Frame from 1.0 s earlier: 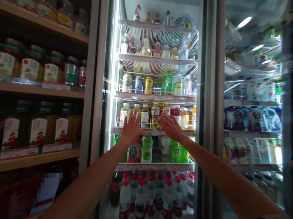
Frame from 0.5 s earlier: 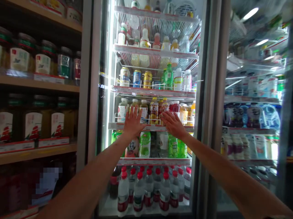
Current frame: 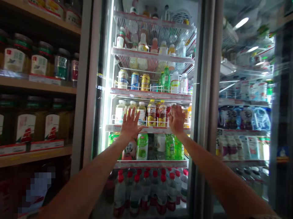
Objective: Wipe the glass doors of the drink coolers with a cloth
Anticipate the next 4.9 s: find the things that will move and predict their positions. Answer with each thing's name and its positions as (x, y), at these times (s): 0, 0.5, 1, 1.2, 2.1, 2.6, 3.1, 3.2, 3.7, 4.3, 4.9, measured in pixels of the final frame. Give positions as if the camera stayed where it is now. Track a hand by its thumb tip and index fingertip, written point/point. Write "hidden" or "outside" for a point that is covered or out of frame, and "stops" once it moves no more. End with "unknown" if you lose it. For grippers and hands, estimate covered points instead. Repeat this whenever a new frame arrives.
small crumpled whitish cloth: (172, 115) (177, 119) (184, 116) (158, 116) (182, 108) (184, 107) (155, 108) (156, 107) (112, 88) (108, 78) (121, 72)
left hand: (143, 126)/(139, 111) (143, 126)/(139, 111) (143, 125)/(139, 111) (143, 126)/(139, 111) (142, 126)/(140, 112) (137, 123)/(134, 110) (155, 120)/(156, 109) (158, 118)/(159, 108) (120, 93)/(115, 85) (118, 82)/(113, 73) (131, 78)/(128, 70)
right hand: (172, 116)/(172, 108) (174, 121)/(174, 112) (182, 118)/(183, 108) (162, 123)/(157, 114) (181, 108)/(183, 100) (182, 105)/(185, 98) (156, 110)/(158, 101) (160, 110)/(162, 101) (173, 104)/(175, 95) (175, 100)/(177, 91) (176, 98)/(179, 88)

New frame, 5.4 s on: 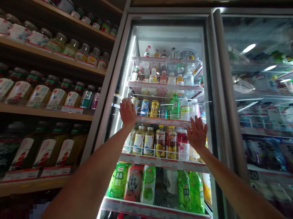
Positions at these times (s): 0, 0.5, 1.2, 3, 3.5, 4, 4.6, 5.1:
small crumpled whitish cloth: (128, 103) (136, 104) (138, 105) (116, 111) (123, 111) (125, 108) (158, 119) (153, 122)
left hand: (137, 106)/(134, 98) (143, 109)/(141, 101) (145, 112)/(144, 104) (123, 118)/(121, 111) (127, 117)/(127, 110) (129, 114)/(127, 107) (160, 127)/(157, 112) (142, 127)/(138, 113)

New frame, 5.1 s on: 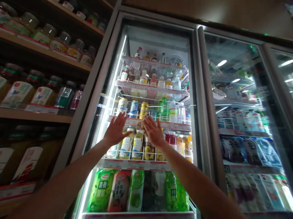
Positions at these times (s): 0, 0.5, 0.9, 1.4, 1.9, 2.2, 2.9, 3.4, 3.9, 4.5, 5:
small crumpled whitish cloth: (143, 125) (159, 117) (179, 117) (182, 119) (167, 129) (157, 136) hidden hidden hidden (187, 140) (186, 136)
left hand: (132, 130)/(127, 116) (130, 124)/(120, 111) (130, 124)/(120, 111) unknown
right hand: (145, 129)/(142, 121) (156, 122)/(155, 114) (177, 118)/(175, 117) (179, 121)/(179, 114) unknown

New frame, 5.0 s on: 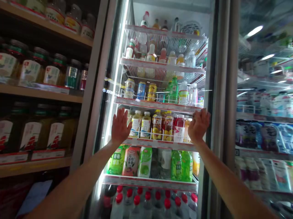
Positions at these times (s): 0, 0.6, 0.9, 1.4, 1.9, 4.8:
right hand: (191, 120)/(191, 111) (171, 118)/(168, 108) (172, 119)/(168, 110) (166, 99)/(164, 90) (146, 79)/(141, 71) (202, 7)/(197, 12)

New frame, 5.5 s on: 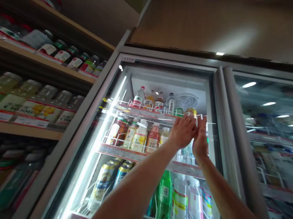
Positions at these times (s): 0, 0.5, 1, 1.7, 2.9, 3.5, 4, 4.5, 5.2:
small crumpled whitish cloth: (194, 122) (170, 128) (145, 135) hidden hidden hidden hidden hidden hidden
left hand: (197, 129)/(197, 119) (158, 118)/(159, 108) (158, 139)/(155, 127) (197, 168)/(198, 156) (204, 163)/(203, 151) (188, 150)/(189, 138) (149, 140)/(150, 129) (156, 132)/(154, 121) (165, 131)/(164, 121)
right hand: (202, 129)/(206, 116) (205, 149)/(208, 136) (217, 156)/(218, 139) (216, 155)/(214, 138) (219, 156)/(216, 140) (221, 157)/(219, 140) (197, 153)/(201, 140) (196, 155)/(200, 141) (199, 157)/(203, 143)

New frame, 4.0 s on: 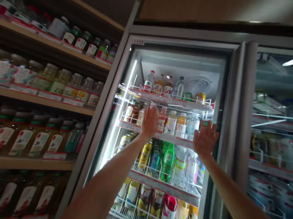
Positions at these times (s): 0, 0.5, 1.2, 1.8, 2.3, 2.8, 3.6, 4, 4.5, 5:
left hand: (156, 118)/(157, 110) (162, 112)/(161, 103) (170, 112)/(169, 103) (161, 113)/(159, 104) (188, 121)/(190, 112) (216, 127)/(221, 122) (139, 103)/(136, 96) (151, 121)/(154, 113) (158, 125)/(162, 117) (166, 130)/(170, 123)
right hand: (196, 130)/(202, 121) (195, 132)/(200, 121) (197, 133)/(203, 123) (197, 134)/(202, 124) (216, 139)/(222, 129) (220, 148)/(229, 136) (192, 125)/(194, 116) (193, 126)/(195, 117) (195, 129)/(198, 119) (199, 130)/(201, 120)

